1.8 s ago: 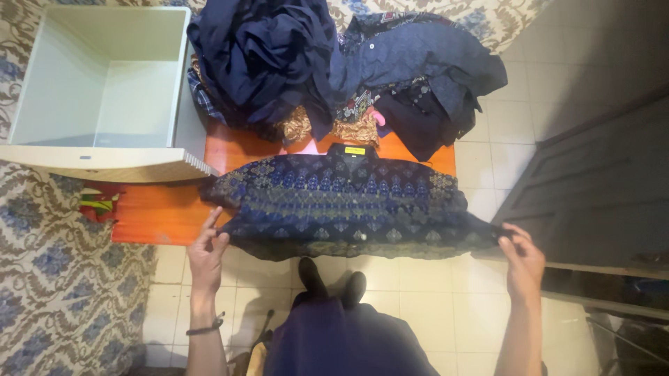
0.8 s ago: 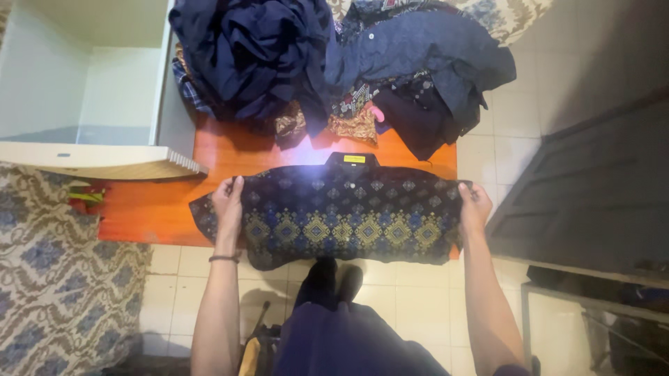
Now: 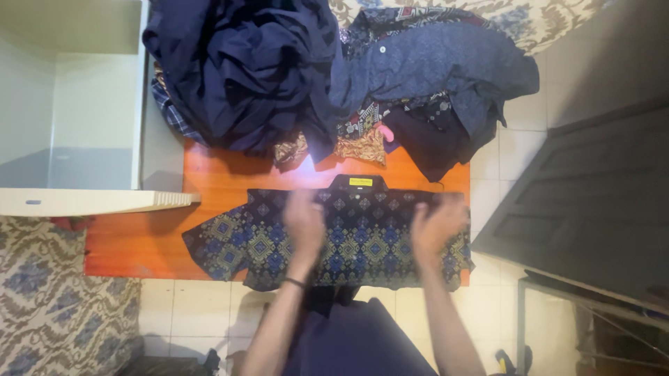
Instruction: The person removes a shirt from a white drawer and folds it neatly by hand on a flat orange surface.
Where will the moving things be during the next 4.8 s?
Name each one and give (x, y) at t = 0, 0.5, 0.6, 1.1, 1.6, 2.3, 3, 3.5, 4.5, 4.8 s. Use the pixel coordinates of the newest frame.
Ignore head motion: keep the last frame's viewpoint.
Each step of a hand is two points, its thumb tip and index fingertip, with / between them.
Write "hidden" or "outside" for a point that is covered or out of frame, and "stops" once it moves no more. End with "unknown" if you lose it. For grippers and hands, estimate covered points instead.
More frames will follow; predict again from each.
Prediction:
navy batik shirt with gold and blue pattern: (347, 236) (347, 236) (347, 236) (347, 236) (347, 236) (347, 236) (353, 239) (353, 237) (360, 254) (362, 281)
left hand: (312, 207)/(314, 190) (363, 217)/(361, 193) (363, 218)/(362, 194) (361, 218)/(359, 193) (277, 203)/(267, 182) (338, 252)/(331, 230) (268, 262)/(249, 248) (257, 242)/(249, 239) (226, 285)/(227, 289) (214, 335)/(222, 323)
right hand: (420, 205)/(447, 193) (396, 215)/(407, 193) (415, 212)/(428, 190) (373, 218)/(385, 195) (364, 221)/(370, 199) (379, 252)/(386, 230) (451, 259)/(472, 245) (462, 241)/(468, 240) (519, 275)/(519, 273) (546, 317)/(549, 321)

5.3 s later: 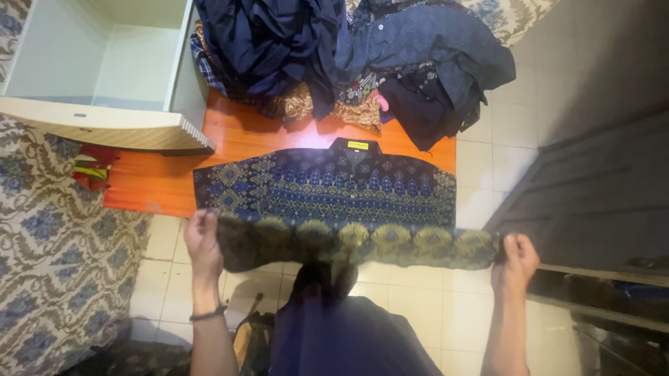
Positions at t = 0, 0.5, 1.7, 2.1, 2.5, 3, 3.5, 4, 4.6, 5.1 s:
navy batik shirt with gold and blue pattern: (345, 209) (343, 204) (337, 200) (337, 200) (337, 200) (337, 200) (337, 200) (337, 200) (332, 200) (323, 198)
left hand: (212, 215)/(219, 216) (261, 158)/(260, 159) (359, 187)/(361, 165) (360, 186)/(361, 165) (360, 187)/(360, 165) (354, 188)/(358, 167) (292, 177)/(279, 158) (266, 177)/(259, 172) (267, 185)/(258, 183) (343, 216)/(340, 200)
right hand: (508, 237)/(507, 238) (447, 175)/(451, 171) (411, 188)/(426, 174) (384, 185)/(397, 167) (404, 188)/(416, 171) (356, 187)/(359, 169) (345, 187)/(351, 167) (344, 187)/(350, 166) (344, 188)/(352, 165) (333, 206)/(330, 205)

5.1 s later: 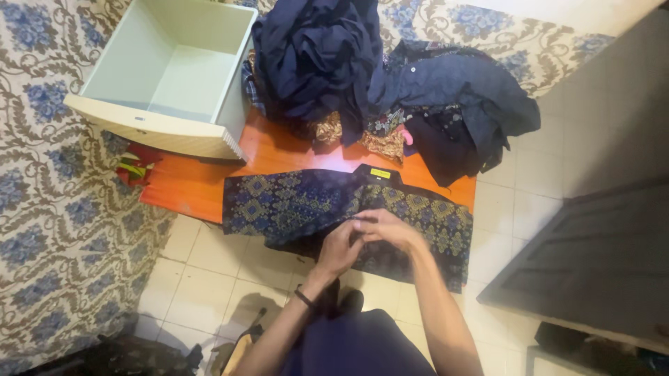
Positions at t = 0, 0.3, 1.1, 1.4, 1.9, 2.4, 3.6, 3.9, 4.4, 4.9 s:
navy batik shirt with gold and blue pattern: (345, 217) (352, 218) (364, 251) (341, 253) (318, 263) (339, 284) (357, 219) (352, 211) (342, 212) (342, 212)
left hand: (363, 236)/(362, 220) (364, 253)/(359, 228) (274, 242)/(268, 232) (220, 215)/(218, 206) (186, 220)/(183, 205) (199, 259)/(206, 252) (290, 163)/(289, 154) (291, 166)/(283, 144) (269, 204)/(257, 187) (266, 193)/(255, 174)
right hand: (354, 226)/(350, 225) (380, 235)/(372, 230) (458, 235)/(444, 232) (481, 235)/(472, 232) (491, 263)/(491, 248) (524, 312)/(516, 299) (457, 186)/(454, 185) (435, 194)/(449, 180) (356, 231)/(369, 213) (359, 229)/(371, 210)

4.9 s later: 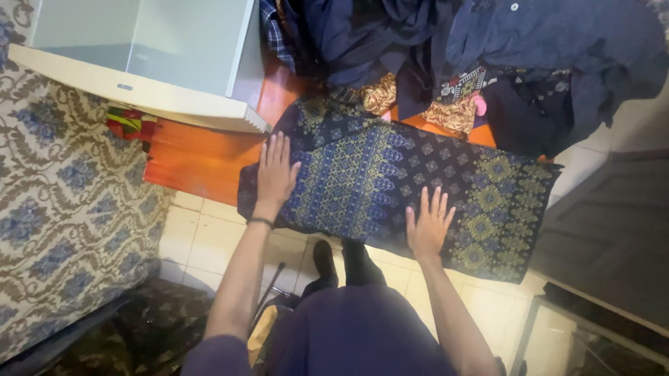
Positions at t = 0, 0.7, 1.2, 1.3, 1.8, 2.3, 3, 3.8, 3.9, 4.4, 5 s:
left hand: (300, 162)/(286, 136) (295, 204)/(292, 181) (255, 199)/(240, 181) (236, 204)/(216, 198) (232, 199)/(234, 199) (233, 203)/(226, 203) (302, 193)/(293, 169) (366, 218)/(361, 193) (367, 218)/(362, 193) (377, 218)/(373, 193) (454, 254)/(464, 228)
right hand: (409, 209)/(426, 188) (409, 207)/(427, 186) (411, 208)/(429, 186) (410, 208)/(429, 186) (410, 206)/(428, 184) (410, 206)/(428, 185) (408, 208)/(426, 187) (427, 244)/(439, 224) (451, 248)/(464, 229) (513, 269)/(522, 269) (475, 265)/(478, 264)

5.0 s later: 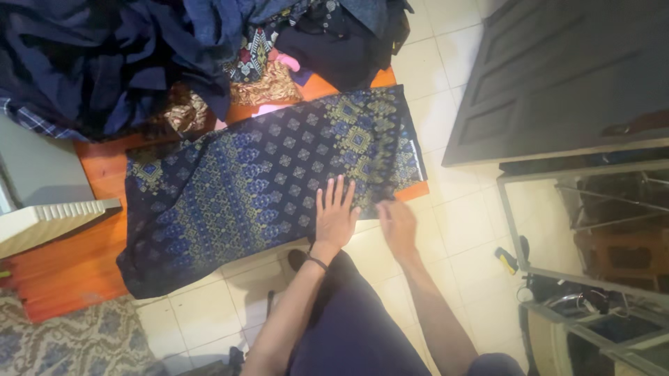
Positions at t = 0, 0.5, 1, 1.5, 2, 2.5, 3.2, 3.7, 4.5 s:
right hand: (380, 207)/(382, 205) (392, 214)/(400, 205) (385, 225)/(395, 222) (430, 194)/(436, 200) (443, 175)/(451, 173) (421, 184)/(427, 176) (428, 169)/(430, 165) (429, 179)/(443, 169) (394, 192)/(398, 188)

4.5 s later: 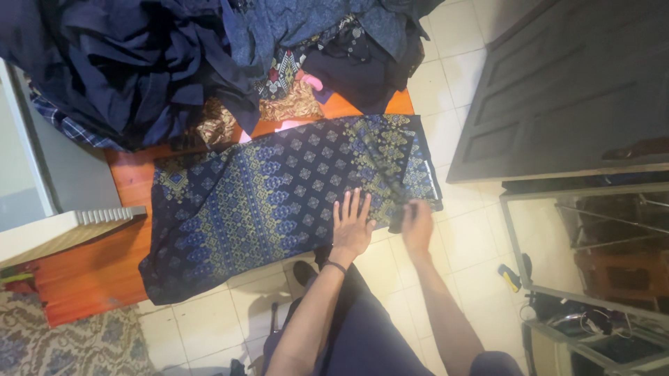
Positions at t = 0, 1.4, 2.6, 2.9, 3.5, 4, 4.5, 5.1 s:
left hand: (374, 222)/(367, 194) (394, 121)/(396, 117) (397, 162)/(402, 148) (400, 158)/(404, 142) (402, 142)/(403, 118) (373, 138)/(380, 123) (257, 206)/(231, 188) (214, 199)/(206, 180)
right hand: (407, 206)/(411, 202) (387, 207)/(401, 187) (404, 159)/(411, 157) (407, 161)/(412, 162) (398, 161)/(407, 148) (389, 173)/(407, 153) (318, 205)/(325, 176) (320, 203)/(326, 176)

